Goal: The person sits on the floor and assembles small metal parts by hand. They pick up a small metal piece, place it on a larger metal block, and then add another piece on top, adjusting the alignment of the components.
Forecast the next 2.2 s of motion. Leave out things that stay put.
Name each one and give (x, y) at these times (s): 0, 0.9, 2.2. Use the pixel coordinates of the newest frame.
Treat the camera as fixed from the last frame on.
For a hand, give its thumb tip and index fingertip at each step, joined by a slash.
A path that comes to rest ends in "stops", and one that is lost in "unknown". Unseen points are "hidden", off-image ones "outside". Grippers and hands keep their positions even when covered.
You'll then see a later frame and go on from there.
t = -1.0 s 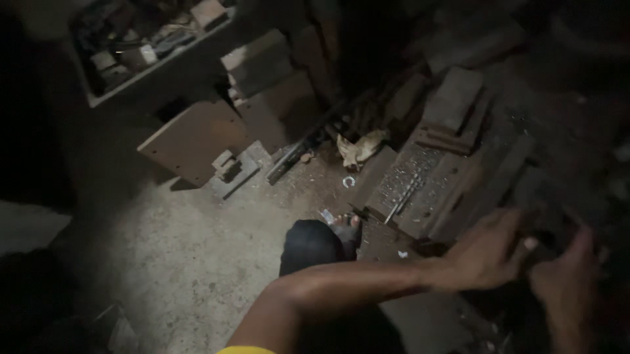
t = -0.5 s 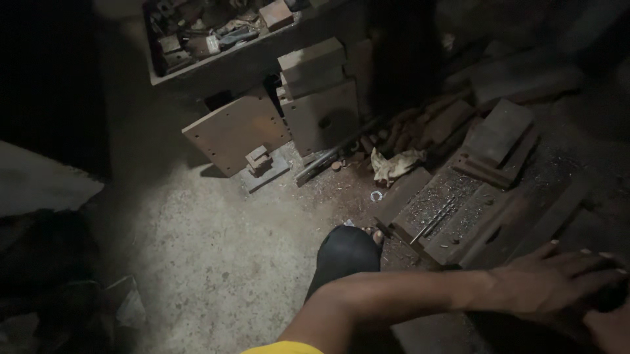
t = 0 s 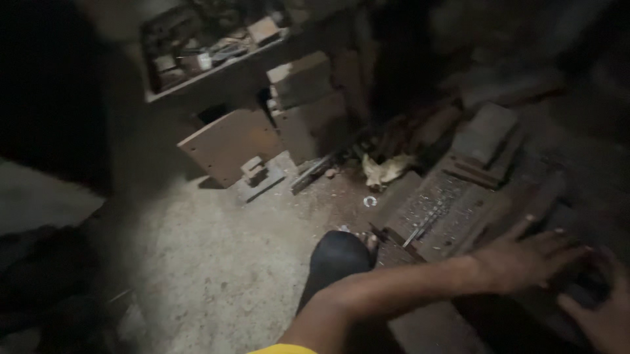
small dark metal block: (588, 285) (585, 272) (602, 278)
left hand: (550, 290)/(590, 255) (560, 287)/(593, 258) (578, 296)/(591, 268)
right hand: (556, 302)/(597, 258) (564, 298)/(602, 254) (579, 308)/(615, 264)

